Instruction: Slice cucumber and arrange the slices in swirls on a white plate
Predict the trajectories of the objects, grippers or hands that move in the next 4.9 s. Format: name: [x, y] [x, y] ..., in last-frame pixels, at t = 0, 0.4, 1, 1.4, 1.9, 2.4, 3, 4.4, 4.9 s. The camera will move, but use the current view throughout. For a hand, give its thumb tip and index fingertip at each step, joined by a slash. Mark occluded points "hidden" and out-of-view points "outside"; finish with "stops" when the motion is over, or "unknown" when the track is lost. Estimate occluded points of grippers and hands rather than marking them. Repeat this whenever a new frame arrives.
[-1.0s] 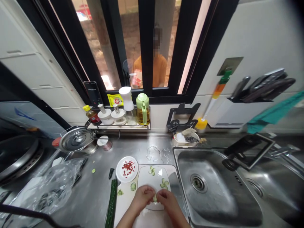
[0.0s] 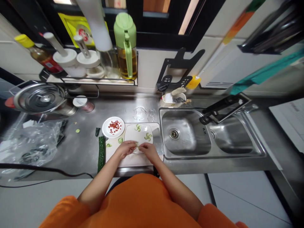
thin cucumber slice: hidden hidden hidden hidden hidden hidden [121, 140] [138, 143] [138, 143]
left hand: [138, 144]/[136, 142] [138, 145]/[138, 144] [136, 145]/[138, 144] [134, 148]/[139, 145] [132, 152]/[139, 147] [132, 152]/[139, 147] [121, 142]/[121, 140] [137, 142]/[136, 144] [136, 143]/[136, 141]
right hand: [140, 147]/[139, 149] [142, 150]/[140, 152] [142, 149]/[142, 150] [142, 154]/[139, 151] [142, 156]/[138, 151] [142, 156]/[138, 151] [143, 154]/[139, 150] [140, 142]/[140, 144] [140, 143]/[139, 144]

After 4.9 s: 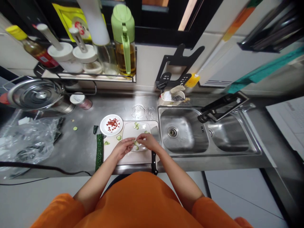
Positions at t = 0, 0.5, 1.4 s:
left hand: [135, 141]/[134, 139] [134, 147]/[134, 145] [133, 146]/[135, 147]

